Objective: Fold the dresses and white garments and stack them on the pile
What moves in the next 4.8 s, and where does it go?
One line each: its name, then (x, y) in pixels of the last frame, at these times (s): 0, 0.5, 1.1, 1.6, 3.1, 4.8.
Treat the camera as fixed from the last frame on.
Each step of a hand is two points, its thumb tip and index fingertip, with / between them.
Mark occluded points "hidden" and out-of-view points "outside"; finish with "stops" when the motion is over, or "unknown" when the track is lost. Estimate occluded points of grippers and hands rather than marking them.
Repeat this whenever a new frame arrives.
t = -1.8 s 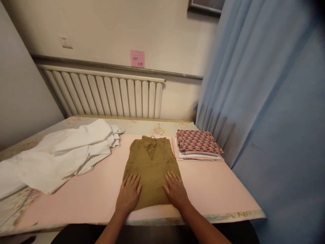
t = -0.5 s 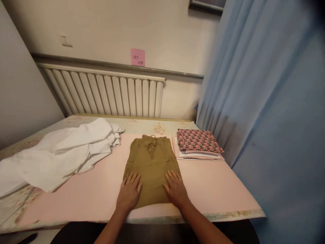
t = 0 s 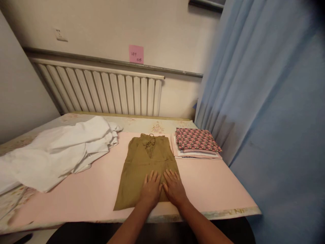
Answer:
left hand: (160, 183)/(161, 174) (157, 186)/(157, 175) (138, 186)/(138, 176) (137, 186)/(137, 176) (130, 174)/(127, 166) (126, 160)/(128, 161)

